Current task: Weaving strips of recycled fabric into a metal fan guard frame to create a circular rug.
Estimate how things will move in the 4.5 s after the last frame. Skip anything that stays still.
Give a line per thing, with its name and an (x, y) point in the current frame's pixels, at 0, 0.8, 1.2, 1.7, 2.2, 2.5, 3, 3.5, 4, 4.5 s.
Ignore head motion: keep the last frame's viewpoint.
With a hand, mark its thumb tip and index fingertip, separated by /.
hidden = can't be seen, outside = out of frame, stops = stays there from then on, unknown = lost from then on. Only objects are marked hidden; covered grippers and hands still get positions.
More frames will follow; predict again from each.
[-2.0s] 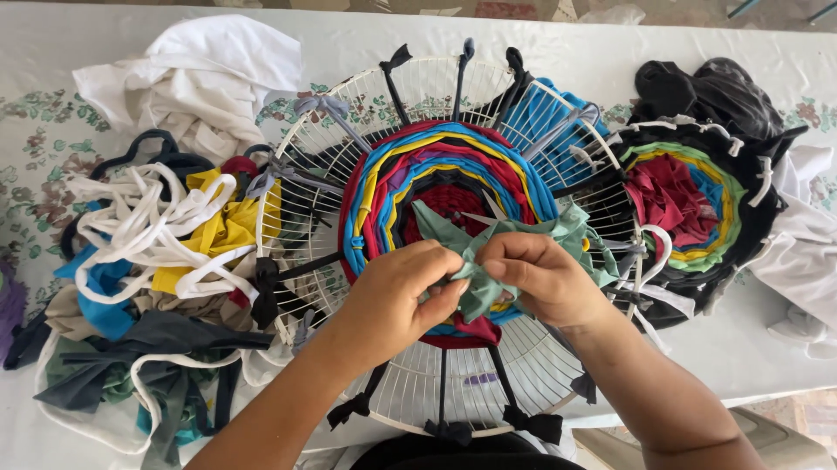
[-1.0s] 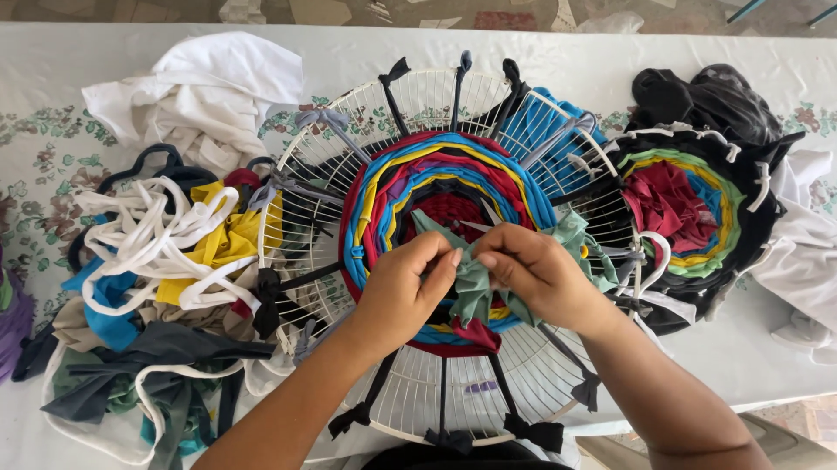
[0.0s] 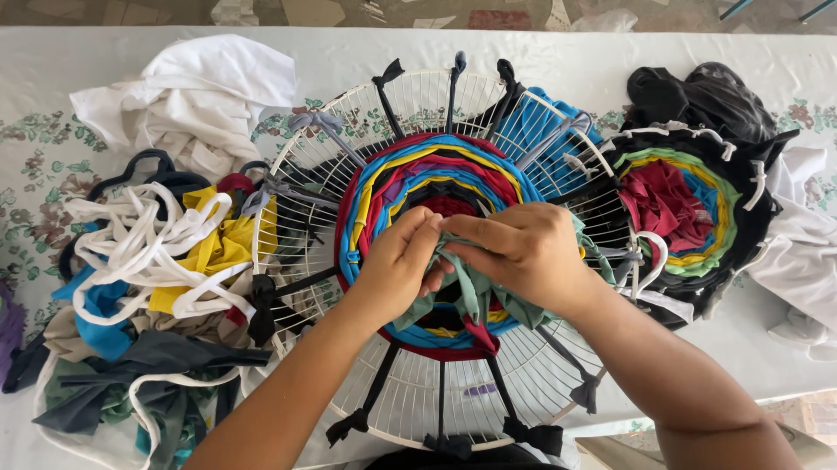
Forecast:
sage green fabric strip: (494, 285) (536, 268) (493, 290) (541, 271) (519, 291) (531, 291) (533, 262) (532, 289) (541, 262) (544, 258)
left hand: (437, 221)/(445, 243) (327, 227)/(336, 246) (398, 242)/(403, 265) (406, 239)/(413, 260) (441, 251)/(451, 271) (469, 259)/(473, 278) (467, 289)/(476, 301) (472, 301)/(472, 311) (471, 295)/(477, 295) (469, 301)/(472, 295)
right hand: (457, 250)/(451, 222) (787, 119)/(748, 176) (463, 284)/(443, 244) (675, 171)/(647, 194) (479, 270)/(469, 248) (507, 264)/(512, 268) (498, 308)/(504, 292) (502, 285)/(506, 283) (501, 308)/(500, 300) (492, 300)/(492, 284)

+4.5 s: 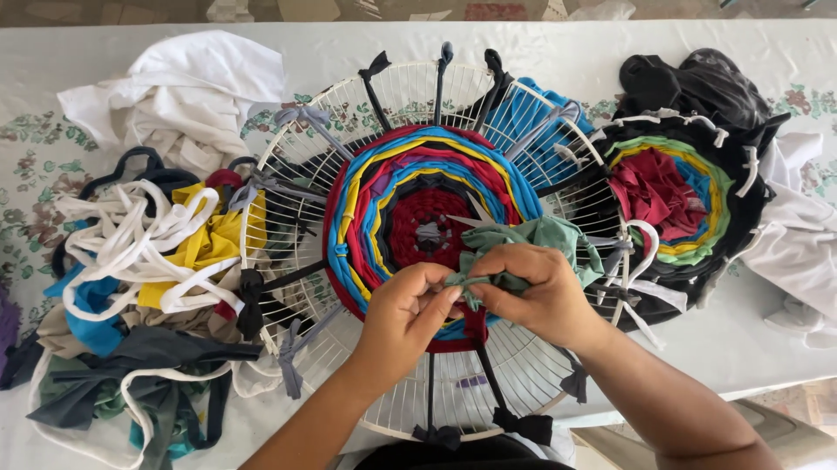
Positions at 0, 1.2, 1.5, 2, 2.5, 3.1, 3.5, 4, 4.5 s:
sage green fabric strip: (530, 248) (530, 251) (526, 248) (512, 271) (521, 253) (521, 257) (529, 252) stops
left hand: (456, 292)/(459, 286) (451, 282)/(460, 287) (466, 300)/(460, 305) (469, 313)/(470, 319) (464, 290)/(465, 292) (472, 311)/(475, 314) (467, 303)/(473, 301) (477, 304)/(477, 301) (464, 299)/(465, 289)
right hand: (479, 291)/(479, 275) (478, 301)/(485, 288) (480, 290)/(486, 284) (566, 210)/(549, 220) (487, 305)/(483, 286) (505, 297)/(504, 299) (492, 309)/(492, 297) (489, 315)/(493, 299) (492, 308)/(486, 302)

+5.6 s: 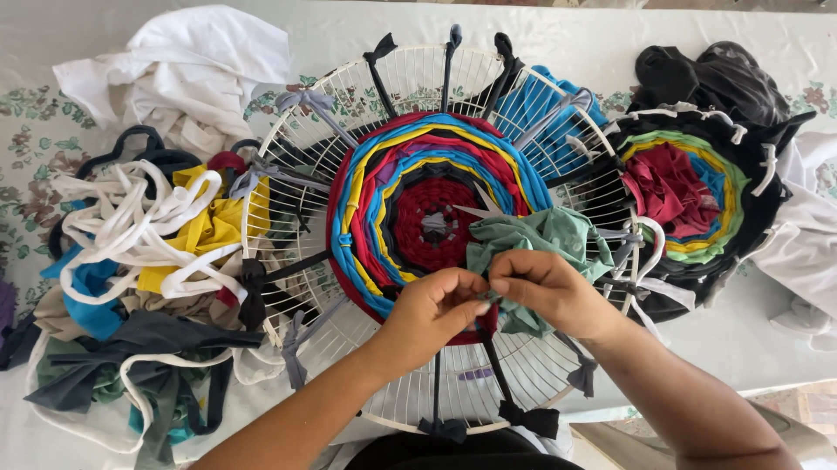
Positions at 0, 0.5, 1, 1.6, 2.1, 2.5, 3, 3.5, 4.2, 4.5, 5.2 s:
sage green fabric strip: (536, 245) (526, 267) (518, 283) (449, 245) (452, 266) (499, 277) (574, 315) (539, 365) (579, 232) (556, 245) (563, 258)
yellow-handled scissors: (496, 213) (496, 213) (496, 213) (496, 213) (550, 248) (568, 212) (436, 212) stops
white fan guard loom with woven rug: (437, 231) (437, 231) (437, 231) (437, 231) (437, 231) (437, 231) (433, 222) (423, 224) stops
left hand: (485, 309)/(489, 294) (484, 314)/(494, 311) (466, 292)/(466, 275) (457, 244)/(467, 223) (470, 277)/(467, 234) (501, 276)/(506, 248) (574, 333)/(573, 293) (507, 335)/(504, 335) (506, 334)/(510, 306) (501, 333)/(504, 313) (489, 330)/(489, 328)
right hand: (502, 288)/(502, 293) (507, 255)/(507, 253) (564, 293)/(530, 272) (529, 293)/(508, 216) (591, 272)/(564, 244) (583, 252)/(552, 211) (575, 282)/(561, 277) (566, 343)/(512, 306) (603, 214)/(597, 182) (586, 235)/(556, 221) (570, 216)/(564, 202)

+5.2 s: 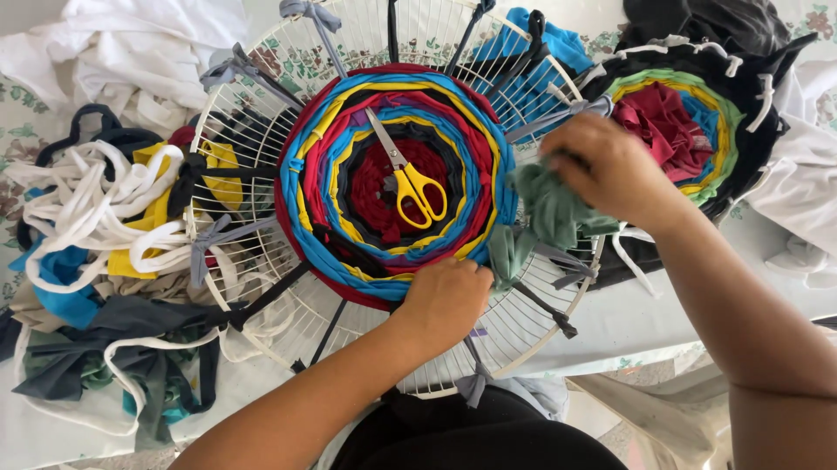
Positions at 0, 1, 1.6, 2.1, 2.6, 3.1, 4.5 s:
sage green fabric strip: (549, 211) (544, 197) (537, 191) (555, 211) (550, 223) (537, 204) (552, 98)
left hand: (477, 291)/(478, 290) (543, 216)/(529, 179) (534, 222)/(540, 159) (538, 216)/(553, 186) (522, 213)/(521, 214) (513, 221)/(530, 191) (531, 165)/(506, 134)
right hand: (554, 166)/(547, 152) (532, 152)/(541, 137) (550, 206)/(541, 189) (573, 181)/(544, 170) (561, 212)/(513, 178) (552, 183)/(530, 159) (540, 81)/(542, 61)

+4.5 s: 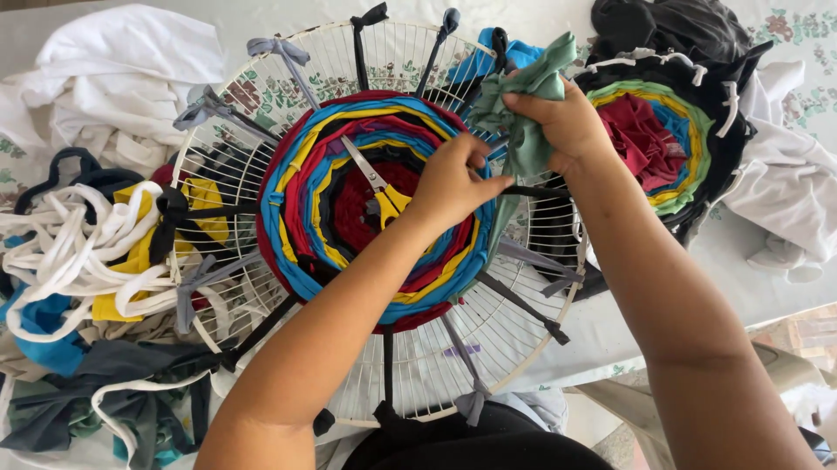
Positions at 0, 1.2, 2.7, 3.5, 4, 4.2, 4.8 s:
sage green fabric strip: (523, 111) (487, 107) (386, 53) (370, 72) (370, 53) (387, 30) (374, 58)
left hand: (508, 176)/(481, 148) (464, 104)/(462, 103) (366, 41)/(372, 24) (380, 75)/(378, 62) (345, 27)/(383, 32) (335, 19)/(381, 7) (366, 89)/(376, 52)
right hand: (509, 95)/(510, 76) (477, 122)/(471, 106) (446, 114)/(450, 76) (423, 115)/(404, 62) (369, 102)/(352, 24) (394, 56)/(392, 22) (389, 88)/(371, 52)

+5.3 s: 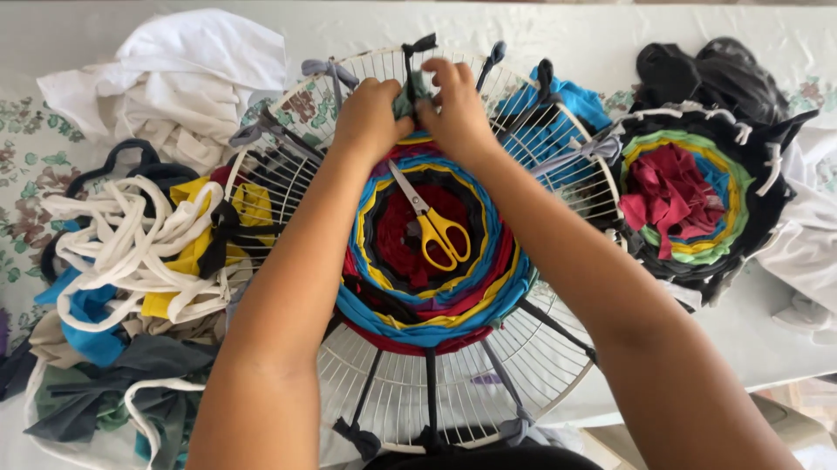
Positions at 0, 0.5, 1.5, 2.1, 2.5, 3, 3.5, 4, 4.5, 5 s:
sage green fabric strip: (409, 98) (335, 122) (298, 159) (299, 160) (255, 191) (254, 204) (262, 250) (292, 270) (284, 314) (282, 281)
yellow-handled scissors: (429, 218) (441, 223) (465, 234) stops
left hand: (409, 128)/(401, 100) (328, 138)/(338, 108) (285, 194)/(280, 164) (300, 188)/(293, 181) (244, 199)/(237, 164) (264, 224)/(251, 197) (258, 295)/(236, 277) (293, 289)/(271, 236) (283, 327)/(275, 300) (282, 317)/(296, 274)
right hand: (423, 105)/(426, 65) (467, 245)/(440, 222) (314, 146)/(309, 138) (310, 146)/(304, 138) (362, 200)/(334, 173) (357, 314)/(320, 278) (344, 264)/(332, 244) (305, 293)/(297, 275) (321, 283)/(295, 247) (318, 361)/(296, 334)

